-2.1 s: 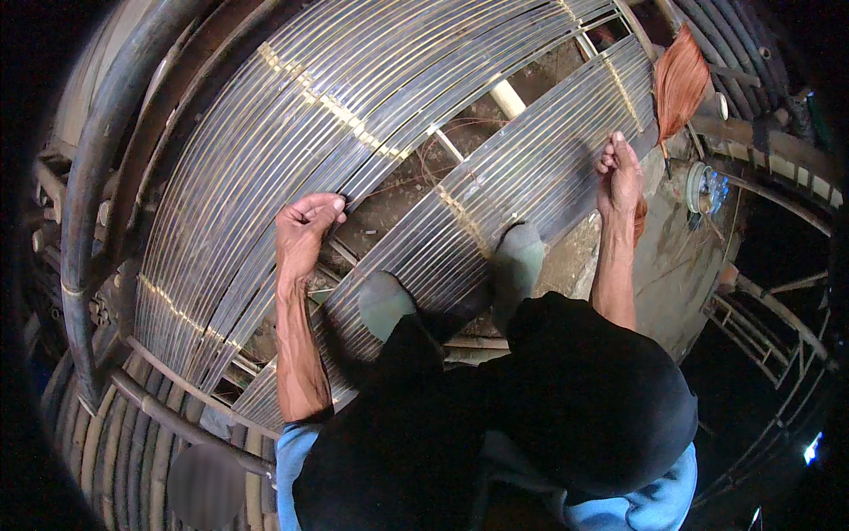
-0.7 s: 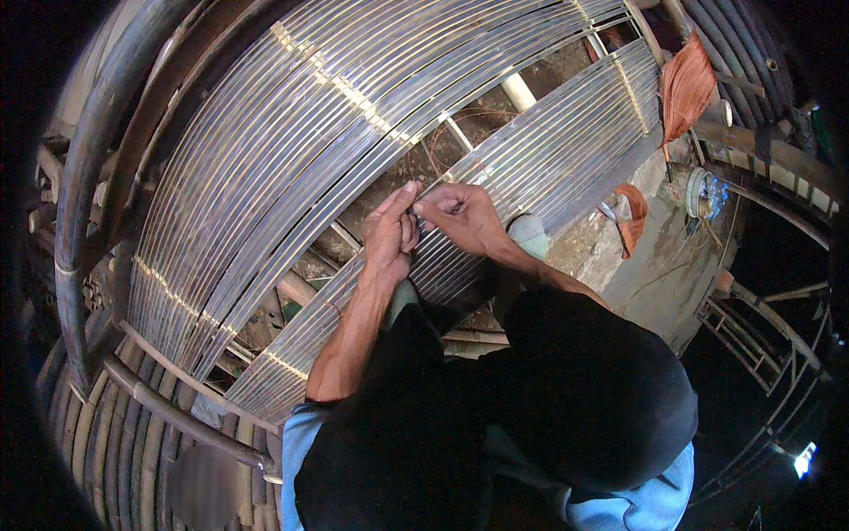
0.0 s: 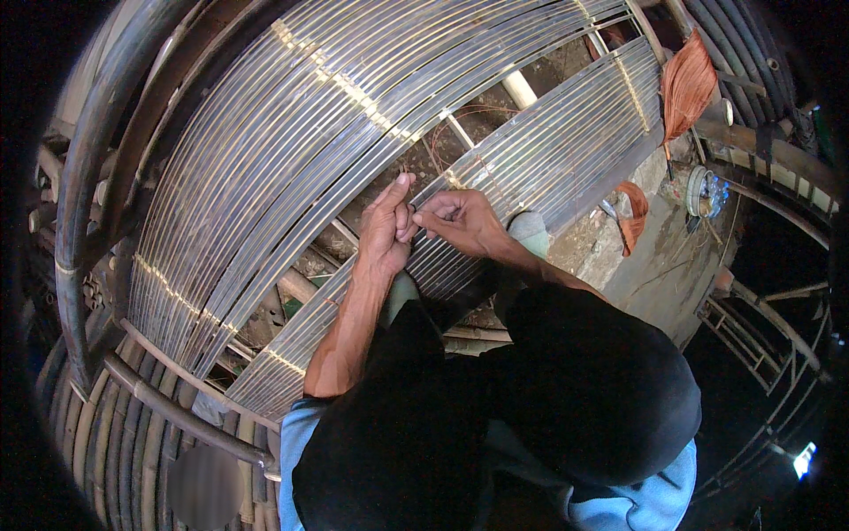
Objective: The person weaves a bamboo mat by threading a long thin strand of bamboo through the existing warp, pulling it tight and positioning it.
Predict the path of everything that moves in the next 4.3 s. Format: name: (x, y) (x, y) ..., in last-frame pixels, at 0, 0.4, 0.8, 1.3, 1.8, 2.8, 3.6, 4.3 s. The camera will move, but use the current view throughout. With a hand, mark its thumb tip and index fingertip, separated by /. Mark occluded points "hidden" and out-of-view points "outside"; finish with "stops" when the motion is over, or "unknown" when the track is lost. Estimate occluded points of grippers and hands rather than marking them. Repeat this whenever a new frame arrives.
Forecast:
thin reddish-brown binding strand: (414, 207) (414, 210) (415, 215) (427, 199) (437, 181) (463, 115) (390, 32) (287, 59)
left hand: (401, 177)/(414, 178) (401, 178)/(414, 180) (401, 180)/(415, 182) (422, 202)/(427, 204) (430, 192)/(427, 176) (399, 142)/(398, 139) (392, 76)/(398, 75) (261, 82)/(278, 65)
right hand: (421, 220)/(422, 222) (421, 223)/(424, 226) (423, 226)/(423, 226) (438, 205)/(431, 194) (442, 195)/(446, 190) (526, 88)/(518, 96) outside (295, 40)/(313, 48)

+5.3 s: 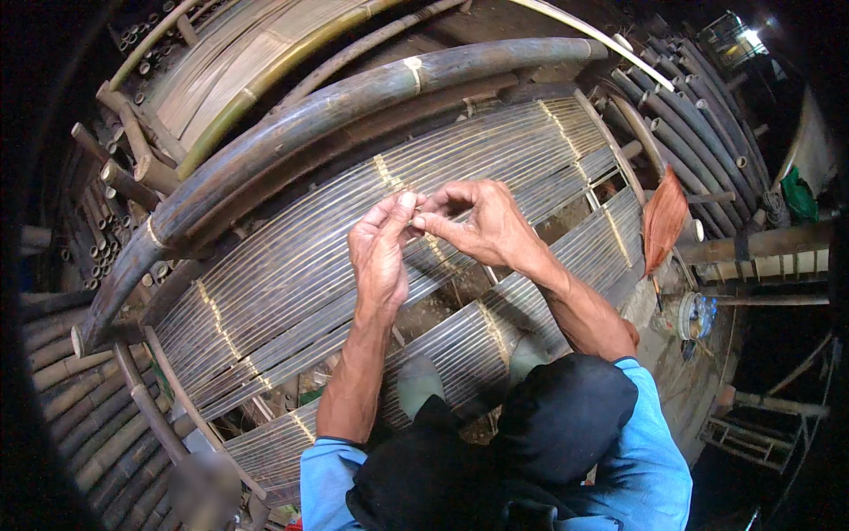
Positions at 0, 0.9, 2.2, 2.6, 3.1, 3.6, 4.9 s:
thin reddish-brown binding strand: (417, 212) (429, 218) (437, 216) (438, 219) (432, 232) (456, 218) (502, 208)
left hand: (403, 198)/(413, 193) (423, 220)/(426, 217) (433, 227)/(424, 202) (435, 226)/(423, 204) (423, 225)/(416, 197) (456, 248)/(443, 231) (521, 234)/(492, 136)
right hand: (427, 215)/(434, 212) (439, 215)/(431, 197) (445, 226)/(445, 216) (447, 224)/(447, 216) (446, 235)/(433, 217) (467, 209)/(458, 203) (500, 171)/(500, 159)

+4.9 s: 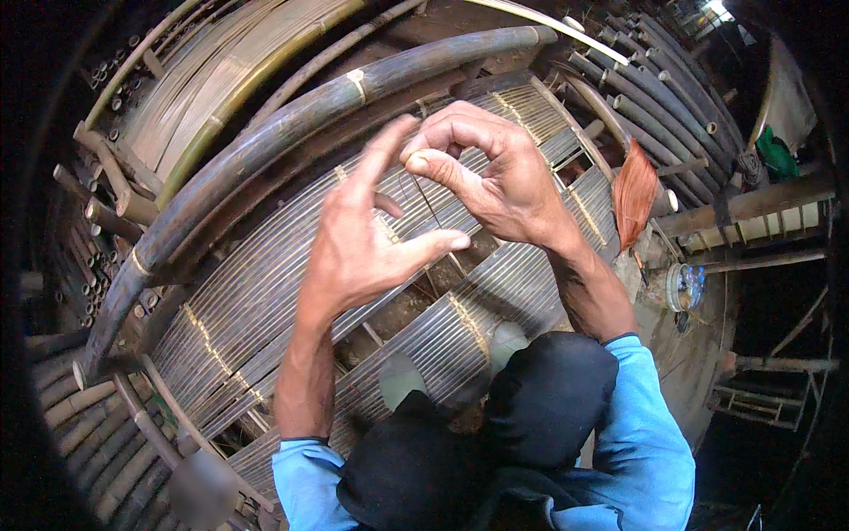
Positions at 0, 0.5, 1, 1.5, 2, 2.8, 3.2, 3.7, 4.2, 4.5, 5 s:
thin reddish-brown binding strand: (426, 199) (437, 187) (425, 174) (416, 193) (422, 211) (437, 207) (424, 206) (422, 207) (420, 218) (417, 221) (424, 219)
left hand: (449, 220)/(412, 134) (405, 197)/(392, 170) (416, 174)/(418, 171) (400, 196)/(394, 190) (416, 213)/(422, 200) (434, 215)/(421, 185) (414, 215)/(412, 210) (421, 218)/(418, 200) (409, 214)/(398, 192) (409, 218)/(409, 202) (372, 206)/(388, 218)
right hand: (418, 166)/(420, 154) (430, 142)/(433, 136) (438, 156)/(431, 138) (432, 190)/(432, 200) (428, 211)/(434, 207) (438, 207)/(443, 203) (441, 206)/(434, 208) (434, 217)/(437, 210) (430, 218)/(424, 205) (425, 216)/(414, 211) (432, 203)/(416, 204)

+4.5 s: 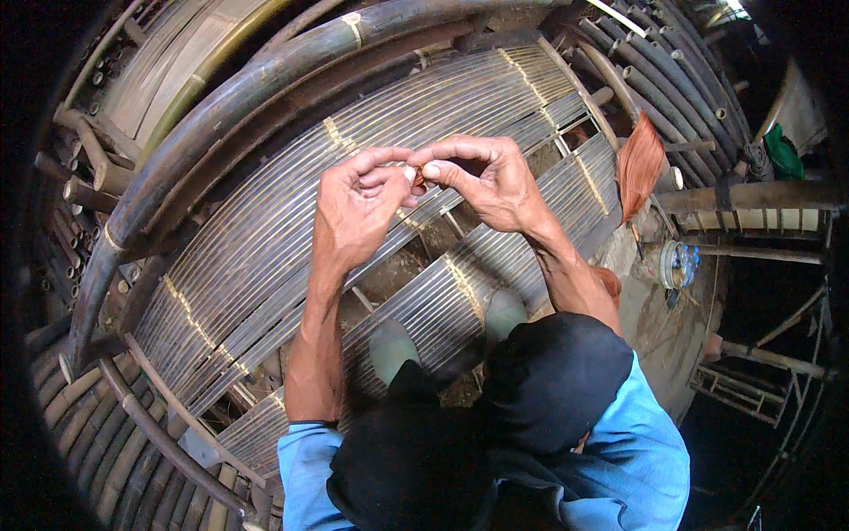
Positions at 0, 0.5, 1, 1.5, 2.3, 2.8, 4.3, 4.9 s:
thin reddish-brown binding strand: (419, 177) (430, 173) (401, 175) (339, 195) (425, 198) (506, 154) (466, 266) (440, 247)
left hand: (410, 173)/(409, 155) (368, 156)/(386, 171) (280, 119)/(321, 167) (189, 126)/(244, 173) (259, 130)/(318, 197) unknown
right hand: (429, 171)/(416, 165) (440, 155)/(421, 156) (418, 167)/(402, 169) (408, 228)/(404, 211) (517, 22)/(543, 92) outside/(417, 15) (471, 268)/(480, 277) (496, 204)/(492, 179)

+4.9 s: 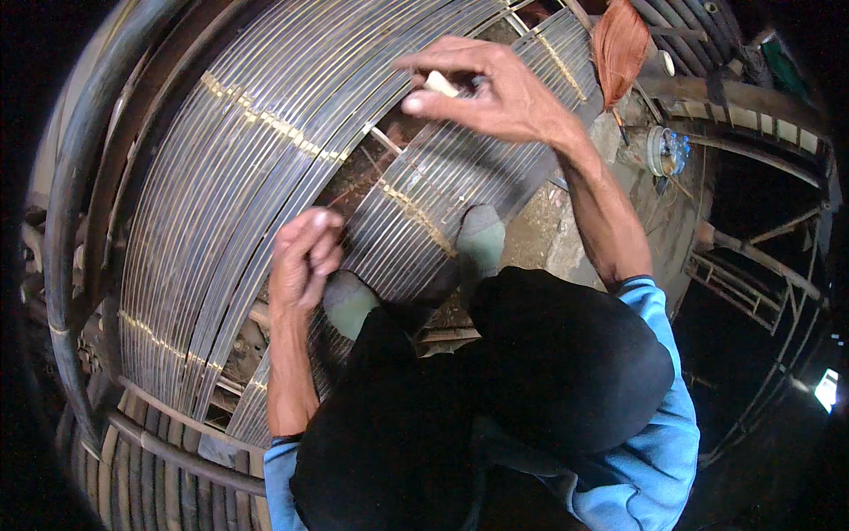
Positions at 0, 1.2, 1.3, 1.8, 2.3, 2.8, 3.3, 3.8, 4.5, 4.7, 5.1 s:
thin reddish-brown binding strand: (356, 187) (414, 130) (495, 130) (615, 211) (454, 194) (408, 158) (513, 151) (511, 185) (449, 150) (478, 161) (487, 168)
left hand: (321, 218)/(339, 221) (382, 158)/(391, 162) (382, 154)/(390, 160) (381, 151)/(386, 154) (374, 151)/(386, 151) (365, 154)/(378, 153) (372, 156)/(383, 153) (378, 151)/(384, 144) (377, 153)/(381, 149) (409, 172)/(400, 155) (397, 215)/(379, 225)
right hand: (417, 114)/(409, 78) (493, 109)/(478, 113) (632, 136)/(628, 143) (803, 353)/(798, 334) (684, 188)/(689, 172) (419, 169)/(438, 158) (663, 168)/(651, 168) (737, 265)/(743, 268) (495, 156)/(501, 162) (556, 175)/(562, 183) (578, 202)/(588, 202)

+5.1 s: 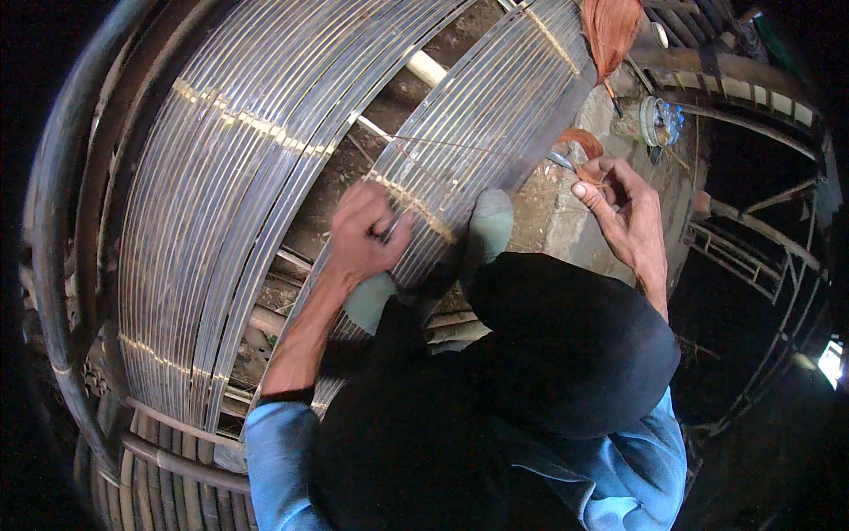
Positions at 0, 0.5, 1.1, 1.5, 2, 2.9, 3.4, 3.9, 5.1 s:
thin reddish-brown binding strand: (484, 151) (462, 243) (647, 216) (670, 314) (578, 219) (466, 249) (458, 186) (400, 166) (437, 157)
left hand: (392, 207)/(374, 219) (112, 324)/(132, 318) (384, 195)/(385, 176) (461, 193)/(456, 187) (542, 228)/(535, 221) (265, 220)/(225, 248) (356, 361)/(288, 347) (341, 367)/(299, 382) (566, 222)/(552, 223)
right hand: (583, 183)/(592, 182) (608, 210)/(612, 210) (797, 320)/(797, 311) (756, 358)/(758, 363) (592, 229)/(580, 213) (729, 366)/(728, 356) (654, 286)/(660, 267) (401, 168)/(415, 157) (489, 166)/(469, 173)

